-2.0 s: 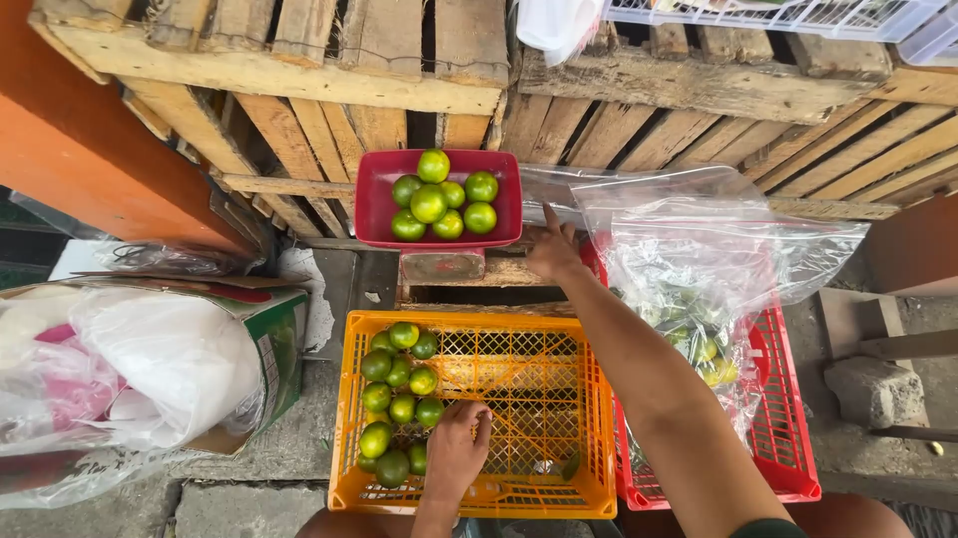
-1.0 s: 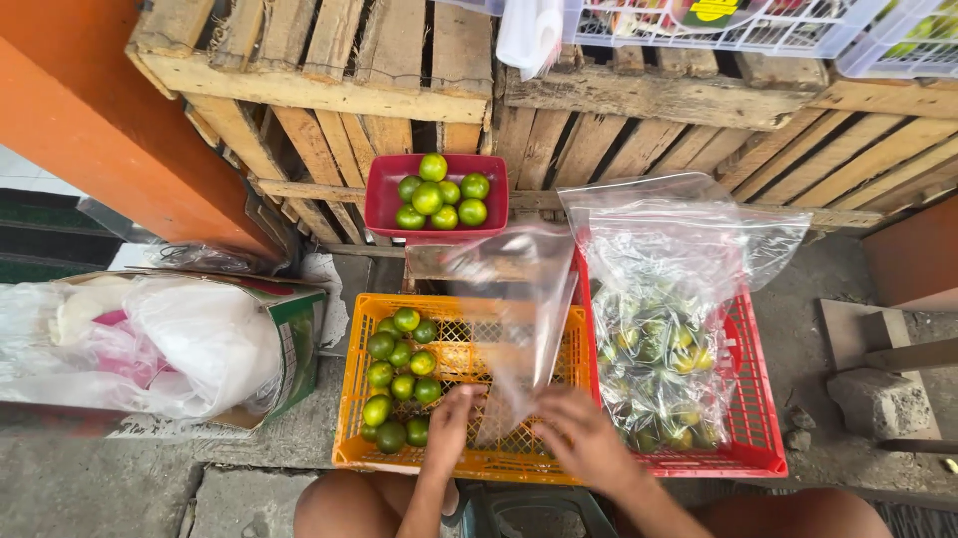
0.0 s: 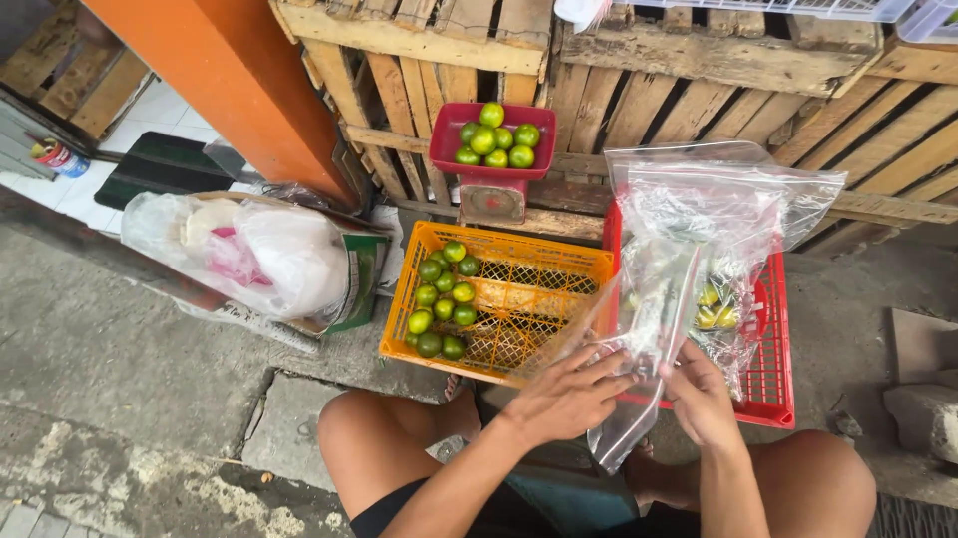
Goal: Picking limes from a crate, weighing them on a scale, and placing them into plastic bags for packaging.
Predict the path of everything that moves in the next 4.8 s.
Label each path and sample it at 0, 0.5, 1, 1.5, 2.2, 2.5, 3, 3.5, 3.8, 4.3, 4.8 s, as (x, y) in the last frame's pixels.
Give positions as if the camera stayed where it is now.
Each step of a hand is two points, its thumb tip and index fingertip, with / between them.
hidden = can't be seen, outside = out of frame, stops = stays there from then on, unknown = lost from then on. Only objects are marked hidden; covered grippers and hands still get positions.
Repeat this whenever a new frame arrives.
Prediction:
clear zip plastic bag: (621, 359) (539, 349) (552, 360) (554, 358) (552, 347) (545, 346) (520, 328) (535, 357) (539, 371) (555, 351) (554, 364)
left hand: (611, 401)/(615, 397) (586, 379)/(574, 366) (526, 377)/(535, 372) (517, 357)/(524, 354) (522, 364)/(533, 360) (512, 350)/(503, 321) (452, 352)/(452, 325) (473, 371)/(459, 371) (468, 357)/(465, 362) (472, 351)/(477, 341) (488, 372)/(470, 363)
right hand: (660, 368)/(655, 329) (582, 387)/(581, 383) (588, 382)/(584, 371) (598, 378)/(591, 362) (607, 373)/(605, 362) (591, 378)/(588, 365) (627, 366)/(628, 354) (637, 368)/(634, 356) (627, 361)/(625, 366) (655, 358)/(654, 349) (653, 369)/(652, 356)

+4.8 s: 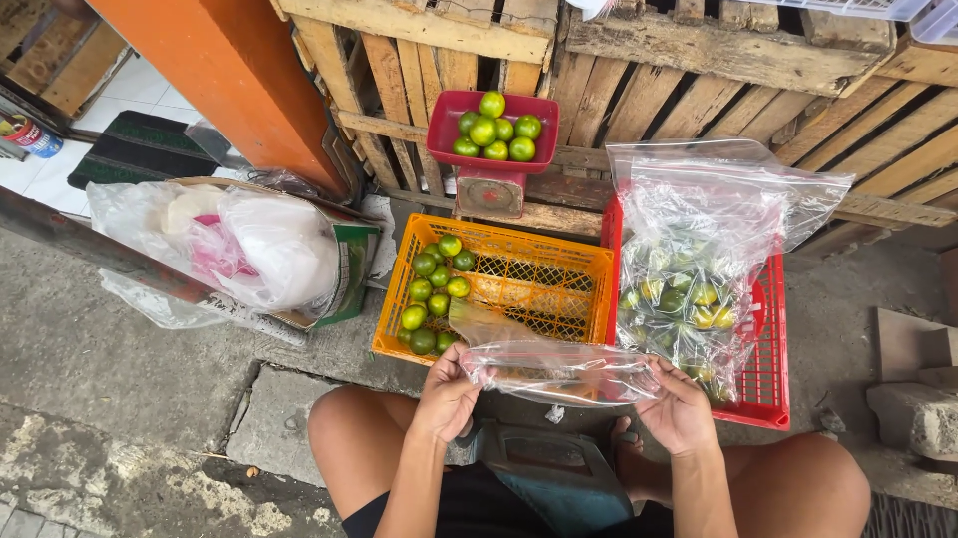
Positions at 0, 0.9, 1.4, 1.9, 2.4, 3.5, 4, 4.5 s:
clear zip plastic bag: (554, 366) (544, 356) (530, 335) (543, 361) (535, 337) (548, 386) (550, 392) (541, 368)
left hand: (486, 373)/(467, 365) (462, 356)/(472, 357) (448, 359)/(439, 343) (474, 374)/(461, 390) (456, 375)/(454, 353) (469, 366)/(462, 360) (475, 386)/(474, 388) (455, 379)/(445, 357)
right hand: (652, 371)/(651, 358) (646, 376)/(645, 342) (635, 365)/(642, 356) (633, 359)/(633, 367) (627, 383)/(633, 352) (617, 374)/(613, 383) (641, 353)/(632, 376) (624, 384)/(632, 346)

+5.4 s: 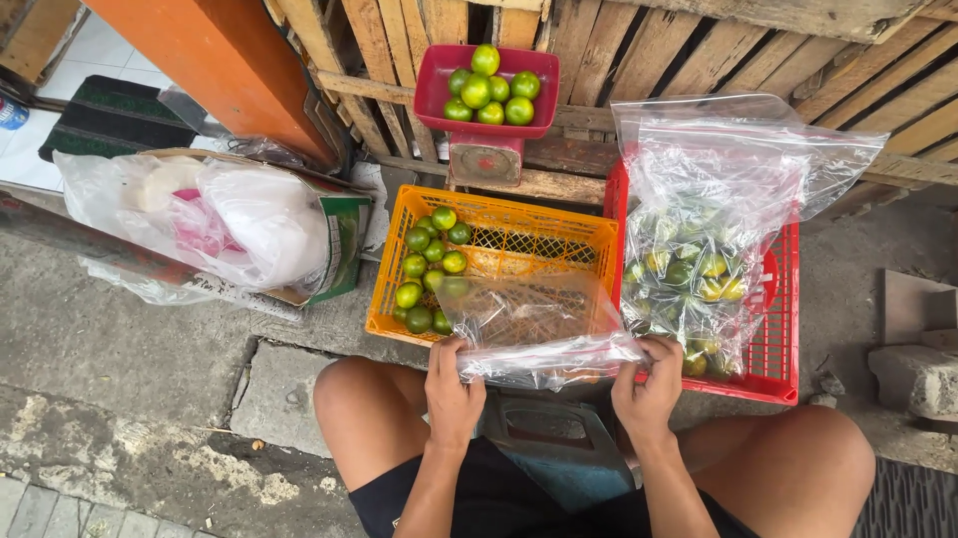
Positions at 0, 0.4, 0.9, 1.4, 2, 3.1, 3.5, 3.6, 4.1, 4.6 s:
clear zip plastic bag: (539, 332) (540, 334) (519, 332) (507, 331) (531, 353) (539, 363) (525, 348) (526, 332) (520, 339) (540, 349)
left hand: (468, 376)/(467, 344) (469, 360)/(491, 345) (442, 364)/(446, 329) (435, 359)/(430, 327) (453, 358)/(449, 361) (475, 378)/(458, 358) (441, 357)/(434, 344) (434, 355)/(425, 344) (462, 355)/(447, 345) (490, 381)/(477, 355)
right hand: (641, 356)/(641, 344) (582, 332)/(564, 312) (507, 300)/(493, 283) (579, 338)/(586, 317) (605, 346)/(605, 332) (628, 340)/(607, 337) (601, 359)/(605, 327) (610, 347)/(615, 325) (577, 360)/(573, 339) (556, 330)/(550, 323)

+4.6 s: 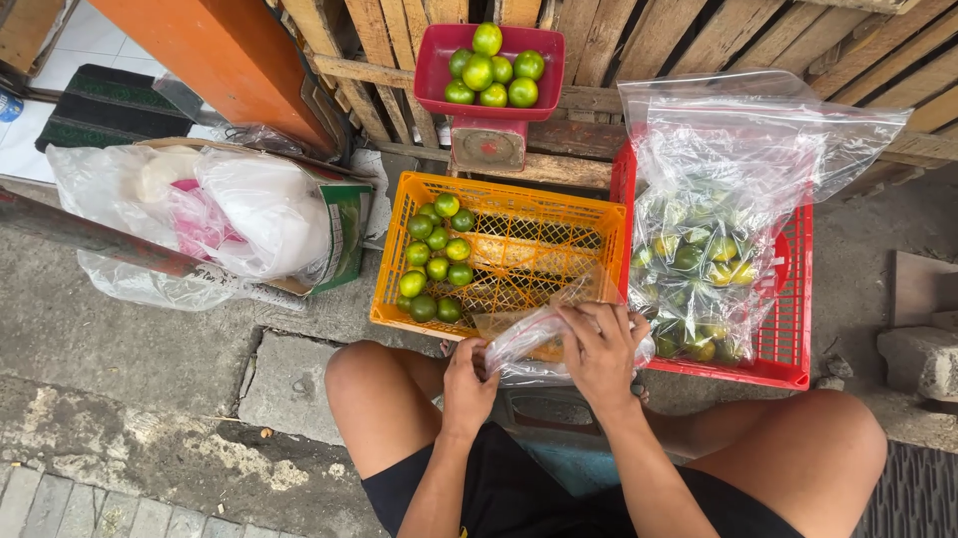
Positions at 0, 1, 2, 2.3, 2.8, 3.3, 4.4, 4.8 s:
clear zip plastic bag: (546, 336) (556, 338) (541, 345) (550, 347) (541, 317) (549, 286) (581, 295) (569, 284)
left hand: (496, 369)/(482, 343) (468, 350)/(468, 346) (483, 356)/(465, 343) (467, 359)/(457, 346) (468, 324)/(466, 315) (503, 300)/(495, 274) (583, 320)/(589, 315) (535, 269)/(543, 266)
right hand: (564, 318)/(557, 311) (635, 329)/(644, 310) (614, 326)/(614, 318) (644, 332)/(639, 332) (513, 338)/(490, 336) (551, 333)/(542, 270) (557, 283)/(564, 256) (522, 207)/(530, 208)

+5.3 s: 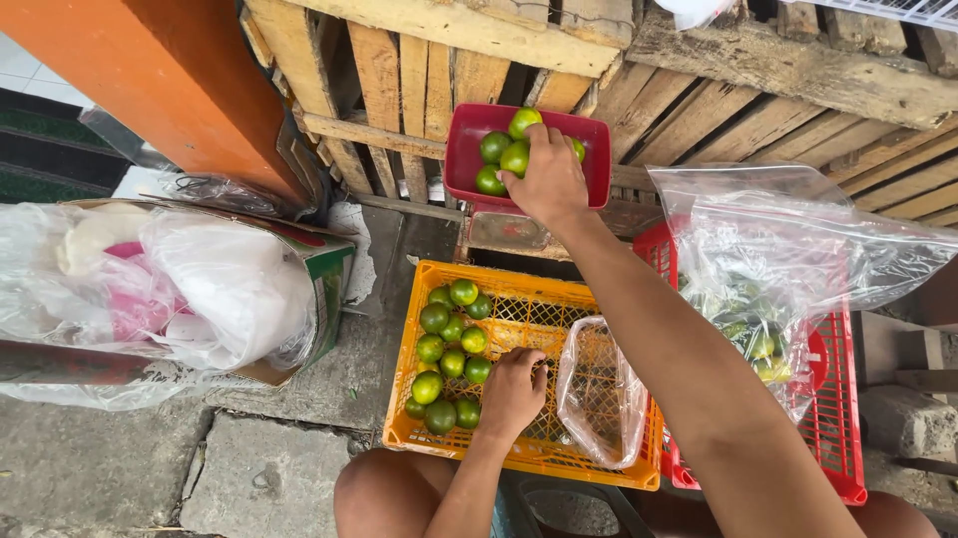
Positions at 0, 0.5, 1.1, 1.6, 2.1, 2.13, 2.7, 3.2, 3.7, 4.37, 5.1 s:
light green lime: (516, 158) (586, 353) (582, 378) (579, 398) stops
green lime: (565, 186) (565, 186) (565, 186) (563, 181) (607, 268) (601, 292) (578, 371) (581, 362) stops
yellowish green lime: (536, 159) (536, 159) (536, 159) (536, 159) (536, 159) (536, 159) (536, 159) (536, 159) (532, 162) (597, 386) (604, 393)
left hand: (542, 365)/(543, 357) (585, 405)/(582, 391) (579, 407)/(568, 376) (578, 402)/(564, 373) stops
right hand: (505, 176)/(527, 137) (576, 366)/(581, 338) (595, 346)/(593, 342) (555, 192)/(586, 171) (597, 277)/(628, 254) (593, 302)/(621, 278) (592, 369)/(578, 364) (550, 196)/(559, 183) (515, 185)/(547, 169) (597, 401)/(597, 386) (565, 188)/(568, 167)

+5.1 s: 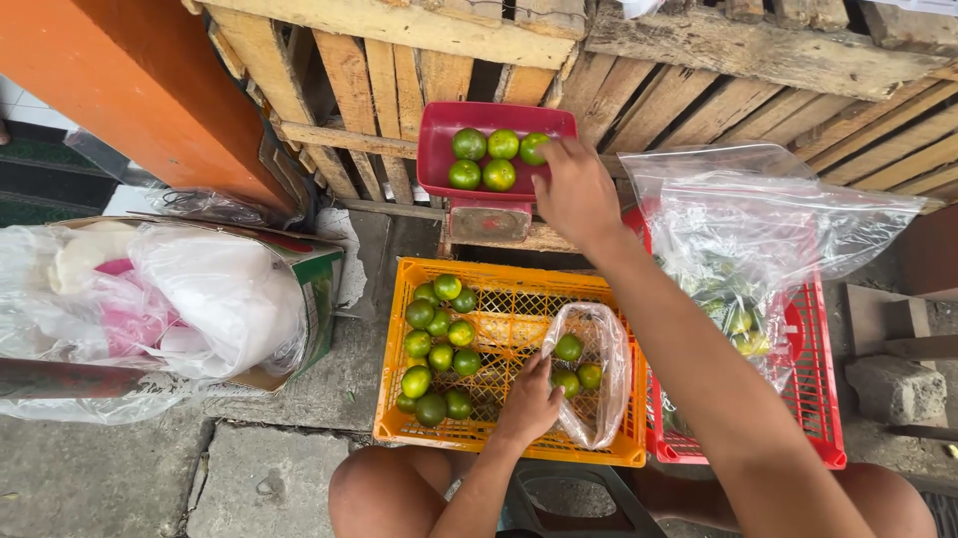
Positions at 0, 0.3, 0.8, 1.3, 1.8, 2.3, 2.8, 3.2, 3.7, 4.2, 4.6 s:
darker green lime: (534, 148) (530, 149) (577, 281) (592, 343) (590, 347) (590, 347) (590, 347) (590, 347) (590, 347) (590, 347) hidden
bright yellow-green lime: (503, 143) (503, 143) (503, 143) (503, 143) (503, 143) (503, 148) (525, 131) (596, 323) (582, 367) (573, 374) (569, 378)
right hand: (535, 178)/(535, 158) (531, 173)/(531, 131) (560, 299)/(592, 273) (597, 375)/(592, 355) (559, 258)/(562, 250) (532, 170)/(498, 139) (520, 155)/(529, 114) (591, 340)/(589, 305) (582, 384)/(575, 358) (575, 373)/(579, 367) (576, 344)/(575, 347)

